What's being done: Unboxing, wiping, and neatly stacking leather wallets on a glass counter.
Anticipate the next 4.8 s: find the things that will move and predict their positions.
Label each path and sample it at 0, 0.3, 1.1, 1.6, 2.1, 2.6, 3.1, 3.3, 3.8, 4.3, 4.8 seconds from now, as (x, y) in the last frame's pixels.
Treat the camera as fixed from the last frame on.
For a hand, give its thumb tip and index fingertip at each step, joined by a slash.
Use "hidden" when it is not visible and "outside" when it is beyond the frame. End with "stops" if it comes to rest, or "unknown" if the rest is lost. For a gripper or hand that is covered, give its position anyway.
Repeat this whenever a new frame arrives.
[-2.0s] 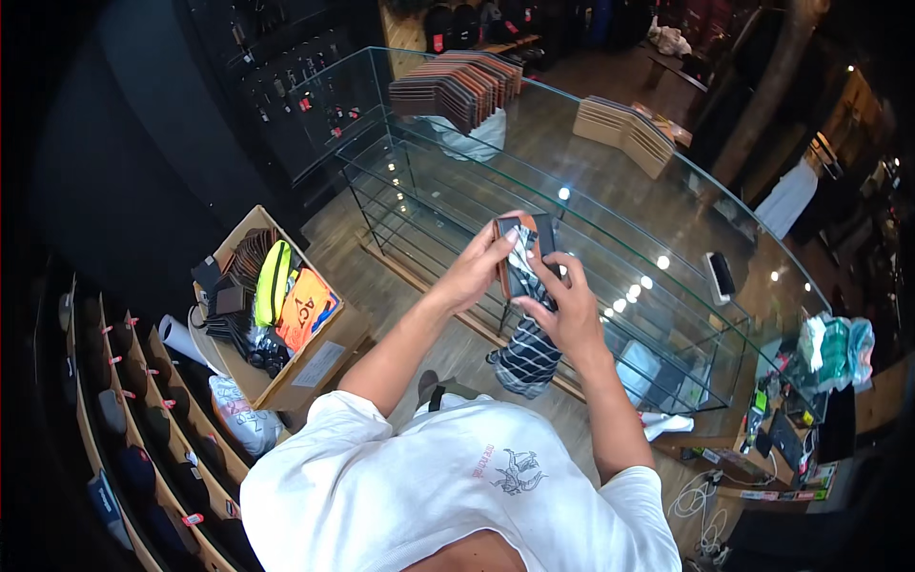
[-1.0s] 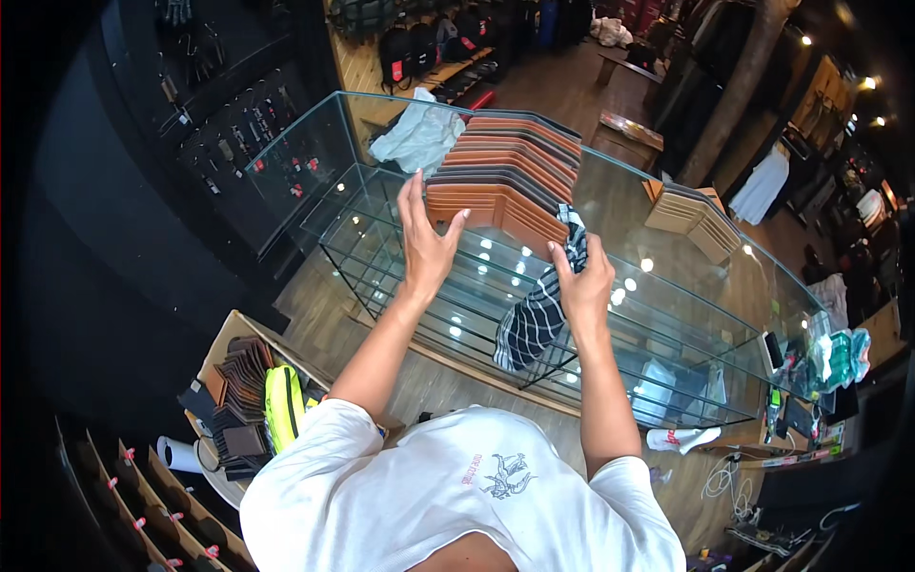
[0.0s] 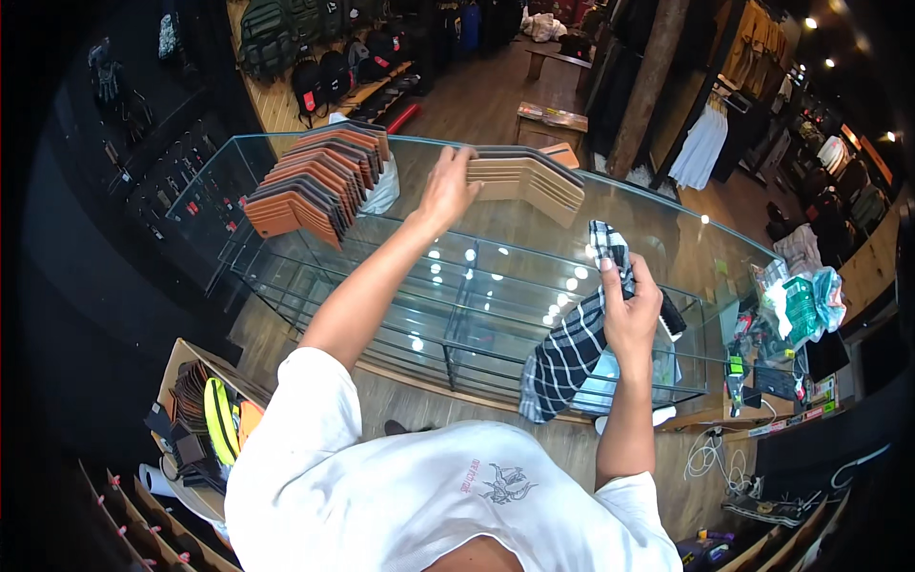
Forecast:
black and white plaid cloth: (575, 340) (595, 337) (523, 397) (439, 443) (448, 469) (516, 468) (537, 454) (521, 483) (506, 465) (473, 414) (439, 434)
tan leather wallet: (523, 186) (514, 187) (421, 298) (358, 408) (429, 428) (498, 435) (533, 431) (518, 434) (462, 415) (450, 434) (422, 442)
left hand: (479, 182)/(473, 155) (466, 184)/(457, 162) (374, 265)/(375, 247) (352, 379)/(354, 348) (401, 428)/(407, 403) (470, 429)/(474, 403) (515, 470)/(537, 469) (514, 482)/(532, 477) (456, 419)/(466, 400) (449, 448)/(460, 417) (420, 448)/(436, 420)
right hand: (605, 263)/(612, 261) (603, 267)/(606, 265) (516, 392)/(549, 365) (407, 409)/(453, 338) (511, 383)/(507, 391) (559, 405)/(557, 398) (602, 393)/(548, 380) (560, 399)/(529, 389) (500, 421)/(502, 416) (466, 420)/(462, 383) (433, 437)/(441, 399)

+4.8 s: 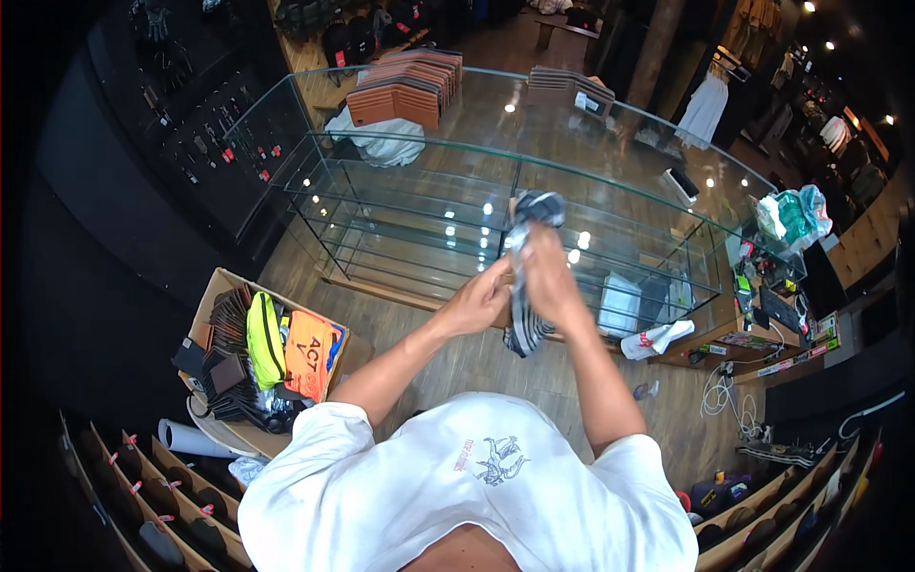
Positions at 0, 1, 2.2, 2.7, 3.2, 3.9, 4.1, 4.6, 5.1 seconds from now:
black and white plaid cloth: (529, 257) (533, 278) (547, 264) (547, 263) (576, 249) (537, 246) (524, 277) (537, 304) (600, 297)
tan leather wallet: (512, 272) (518, 304) (529, 309) (530, 311) (520, 267) (495, 223) (498, 214) (518, 226) (574, 247)
left hand: (505, 287)/(519, 257) (508, 313)/(528, 274) (527, 301)/(537, 263) (518, 316)/(535, 275) (509, 273)/(505, 236) (481, 237)/(531, 237) (465, 225)/(516, 226) (489, 217)/(513, 209) (543, 258)/(526, 227)
right hand: (527, 254)/(527, 230) (543, 209)/(543, 231) (556, 234)/(554, 212) (559, 225)/(553, 254) (552, 250)/(555, 229) (519, 263)/(539, 228) (489, 298)/(506, 256) (582, 266)/(546, 265) (614, 234)/(608, 251)

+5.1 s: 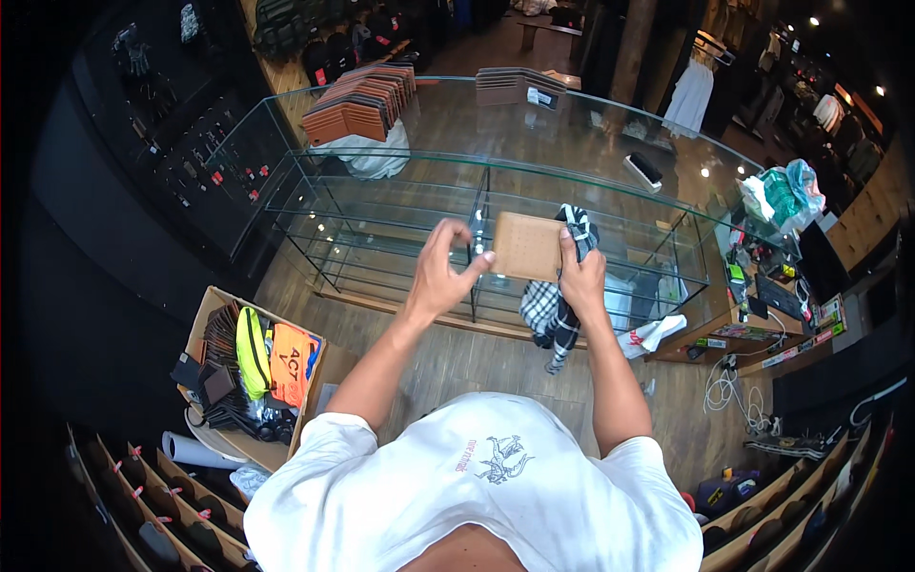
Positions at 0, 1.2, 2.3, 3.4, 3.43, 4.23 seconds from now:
black and white plaid cloth: (558, 297) (514, 205) (503, 138) (408, 170) (408, 170) (517, 152)
tan leather wallet: (526, 246) (519, 222) (457, 117) (341, 131) stops
left hand: (489, 260)/(471, 229) (525, 256)/(526, 215) (432, 126)/(444, 116) (325, 149)/(303, 122) (327, 149)/(303, 123) (467, 113)/(467, 87)
right hand: (566, 230)/(567, 249) (546, 180)/(520, 202) (486, 111)/(517, 85) (392, 153)/(405, 136) (392, 154)/(405, 137) (538, 114)/(538, 115)

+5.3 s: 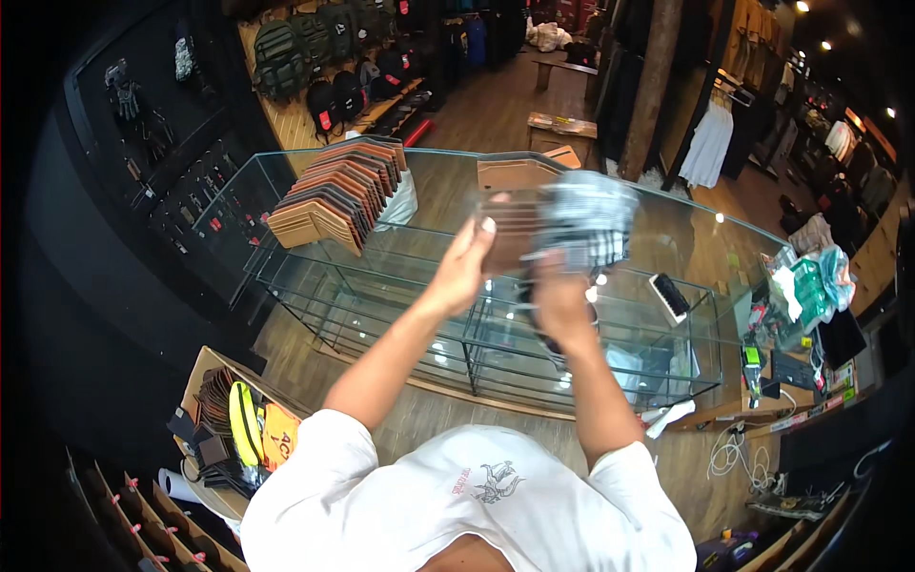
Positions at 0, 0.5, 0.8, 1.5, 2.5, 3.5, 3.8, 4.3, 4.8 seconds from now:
black and white plaid cloth: (583, 233) (495, 279) (469, 319) (550, 377) (493, 390) (481, 361) (493, 397) (547, 394) (483, 367)
dark brown wallet with white tag: (515, 232) (432, 304) (418, 318) (490, 367) (470, 329) (476, 335) (478, 337) (473, 334) (461, 344)
left hand: (482, 222)/(493, 207) (416, 296)/(445, 272) (407, 327)/(441, 306) (444, 363)/(484, 336) (466, 334)/(456, 293) (461, 348)/(459, 308) (446, 330)/(450, 296) (442, 320)/(454, 299) (451, 334)/(454, 307)
right hand: (544, 255)/(559, 232) (432, 299)/(467, 261) (429, 323)/(471, 296) (579, 308)/(578, 339) (478, 362)/(489, 356) (456, 352)/(492, 309) (514, 327)/(518, 335) (578, 325)/(585, 350) (489, 355)/(498, 329)

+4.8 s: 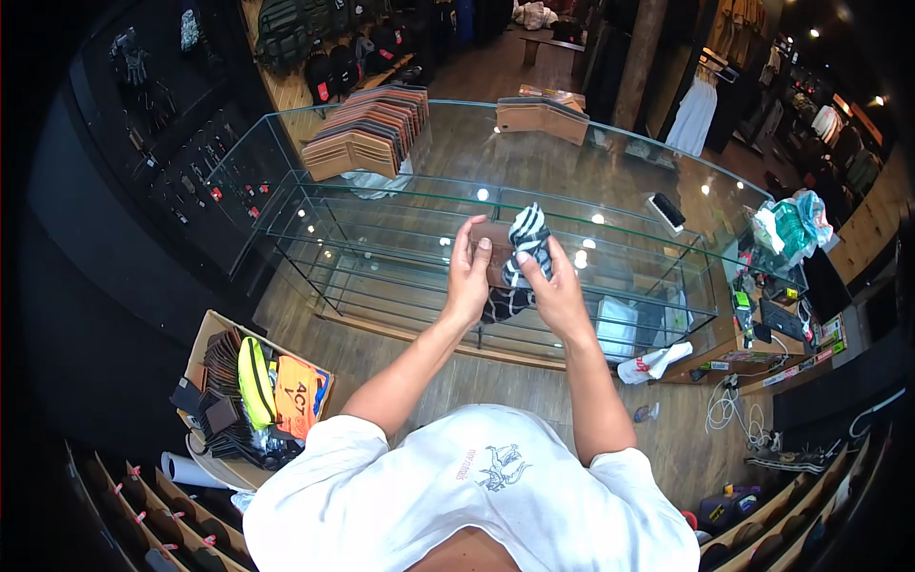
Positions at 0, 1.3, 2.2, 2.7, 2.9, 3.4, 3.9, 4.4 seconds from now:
black and white plaid cloth: (520, 265) (539, 279) (507, 318) (526, 257) (489, 270) (516, 275) (562, 258) (507, 276)
dark brown wallet with white tag: (496, 250) (513, 261) (513, 250) (493, 264) (532, 252) (491, 279) (504, 268) hidden
left hand: (489, 238)/(488, 218) (502, 251)/(495, 231) (496, 242)/(486, 222) (464, 241)/(518, 235) (468, 256)/(506, 241) (473, 256)/(518, 252) (451, 244)/(505, 242) (479, 256)/(517, 249)
right hand: (528, 249)/(531, 232) (570, 244)/(548, 250) (548, 258)/(521, 253) (504, 269)/(530, 232) (468, 292)/(488, 250) (505, 263)/(525, 234) (565, 242)/(549, 241) (491, 281)/(506, 252)

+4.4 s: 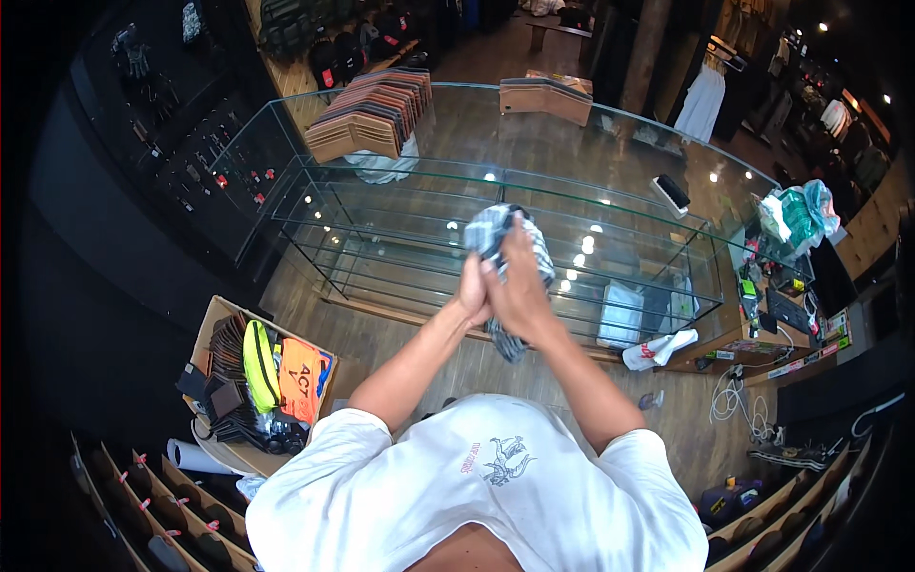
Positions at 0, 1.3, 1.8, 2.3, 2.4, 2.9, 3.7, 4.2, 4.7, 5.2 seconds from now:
black and white plaid cloth: (508, 255) (545, 277) (557, 326) (529, 303) (512, 295) (398, 204) (423, 196) (540, 201) (547, 196) (589, 186)
dark brown wallet with white tag: hidden (525, 250) (542, 262) (465, 234) (437, 225) (349, 144) (353, 137) stops
left hand: (480, 234)/(519, 228) (506, 230)/(515, 229) (525, 244)/(539, 231) (432, 243)/(424, 226) (404, 233)/(396, 219) (336, 158)/(315, 149) (353, 155)/(330, 126) (500, 178)/(511, 167) (531, 128)/(548, 129) (517, 108)/(501, 81)
right hand: (492, 259)/(507, 231) (547, 268)/(551, 259) (584, 273)/(591, 270) (527, 268)/(530, 257) (499, 258)/(508, 250) (405, 161)/(420, 157) (446, 153)/(451, 161) (608, 156)/(601, 161) (572, 199)/(571, 182) (640, 140)/(630, 142)

